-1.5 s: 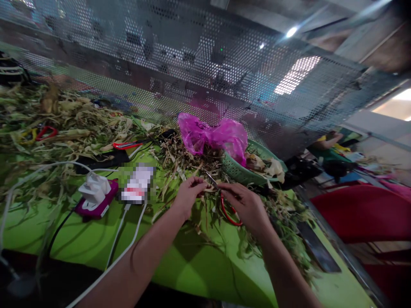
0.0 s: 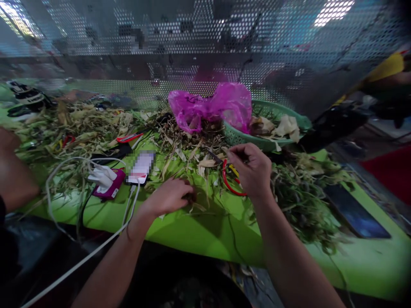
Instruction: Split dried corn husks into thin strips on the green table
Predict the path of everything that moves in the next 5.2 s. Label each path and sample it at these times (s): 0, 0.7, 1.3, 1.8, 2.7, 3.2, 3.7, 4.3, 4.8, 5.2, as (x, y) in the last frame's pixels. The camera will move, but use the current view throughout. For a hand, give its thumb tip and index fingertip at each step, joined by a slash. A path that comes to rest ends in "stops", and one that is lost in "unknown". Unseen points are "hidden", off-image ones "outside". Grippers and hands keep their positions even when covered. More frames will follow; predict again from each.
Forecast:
left hand: (188, 201)/(195, 200) (219, 163)/(215, 154) (216, 166)/(214, 159) (214, 164)/(213, 161) (208, 151)/(211, 150) unknown
right hand: (230, 153)/(229, 155) (228, 155)/(226, 157) (217, 161)/(216, 162) (215, 162)/(215, 165) (169, 167)/(163, 165) (151, 176)/(138, 178) (177, 144)/(176, 139) (212, 157)/(213, 158) (213, 160)/(214, 156) (215, 158)/(216, 159)

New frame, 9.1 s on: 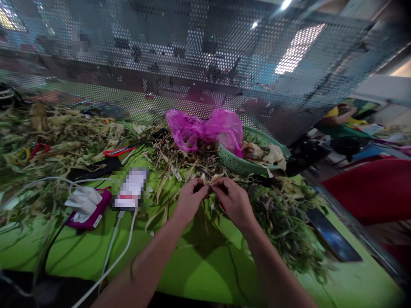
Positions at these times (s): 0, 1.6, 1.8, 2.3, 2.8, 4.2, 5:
broad yellow-green corn husk: hidden hidden hidden hidden hidden (301, 194) (301, 211)
left hand: (210, 186)/(208, 188) (204, 194)/(205, 188) (207, 187)/(208, 185) (204, 185)/(206, 188) (206, 184)/(207, 186) (203, 181)/(197, 165) (272, 213)/(272, 208)
right hand: (214, 187)/(213, 188) (222, 182)/(225, 179) (218, 183)/(216, 180) (195, 180)/(191, 179) (184, 171)/(186, 173) (358, 192)/(350, 191) (336, 194)/(327, 190)

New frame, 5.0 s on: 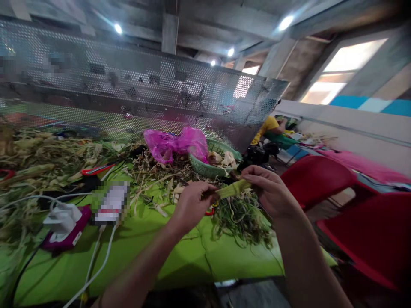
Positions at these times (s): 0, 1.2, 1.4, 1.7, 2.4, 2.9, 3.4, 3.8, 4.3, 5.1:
red and yellow handled scissors: (209, 210) (209, 210) (209, 210) (209, 210) (197, 194) (214, 195) (207, 199) (208, 200) (211, 193) (215, 193)
broad yellow-green corn husk: (232, 188) (206, 173) (202, 171) (198, 175) (186, 177) (180, 176) (184, 176) (187, 177) (175, 178) (181, 181)
left hand: (218, 193)/(219, 191) (201, 194)/(197, 194) (201, 191)/(196, 193) (196, 185)/(194, 186) (182, 177)/(182, 182) (179, 177)/(178, 182) (182, 179)/(180, 182) (185, 181)/(183, 185) (175, 176)/(174, 176) (183, 179)/(183, 173)
right hand: (245, 174)/(243, 174) (207, 176)/(207, 176) (199, 186)/(200, 185) (193, 193)/(198, 193) (208, 203)/(202, 192) (208, 196)/(206, 184) (203, 202)/(196, 193) (199, 201)/(195, 196) (210, 195)/(206, 185) (185, 174)/(187, 174)

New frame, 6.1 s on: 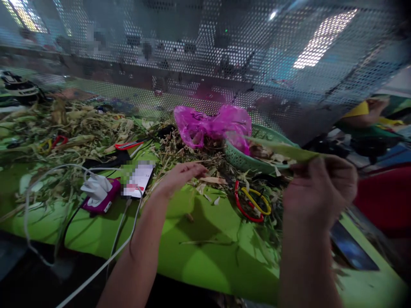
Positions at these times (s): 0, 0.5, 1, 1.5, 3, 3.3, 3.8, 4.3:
long tapered pale corn husk: (292, 152) (211, 161) (206, 158) (208, 160) (207, 161) (212, 160) (211, 160) (209, 160)
left hand: (202, 169)/(207, 172) (214, 170)/(212, 179) (213, 173)/(209, 179) (216, 173)/(211, 179) (210, 177)/(209, 178) (211, 179)/(211, 181) (214, 176)/(213, 181) (211, 177)/(207, 177)
right hand: (313, 161)/(323, 162) (218, 177)/(213, 177) (215, 180)/(212, 177) (216, 176)/(219, 178) (216, 179)/(212, 178) (217, 176)/(216, 178) (218, 176)/(218, 173) (215, 180)/(212, 176)

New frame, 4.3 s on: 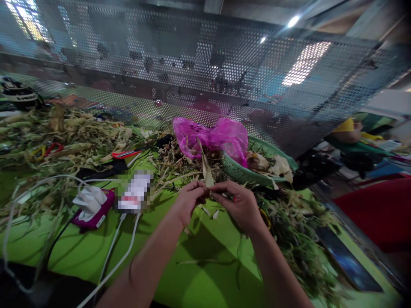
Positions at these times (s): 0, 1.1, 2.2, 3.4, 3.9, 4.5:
red and yellow handled scissors: (263, 218) (263, 218) (263, 218) (263, 218) (239, 209) (267, 218)
long tapered pale corn husk: (207, 173) (207, 176) (207, 178) (214, 180) (203, 174) (204, 176)
left hand: (210, 190)/(205, 190) (210, 190)/(206, 189) (209, 190)/(208, 190) (212, 185)/(207, 186) (203, 180)/(200, 183) (204, 181)/(200, 185)
right hand: (215, 193)/(211, 190) (216, 190)/(214, 188) (214, 191)/(213, 189) (222, 182)/(221, 185) (249, 219)/(243, 203) (259, 214)/(256, 206)

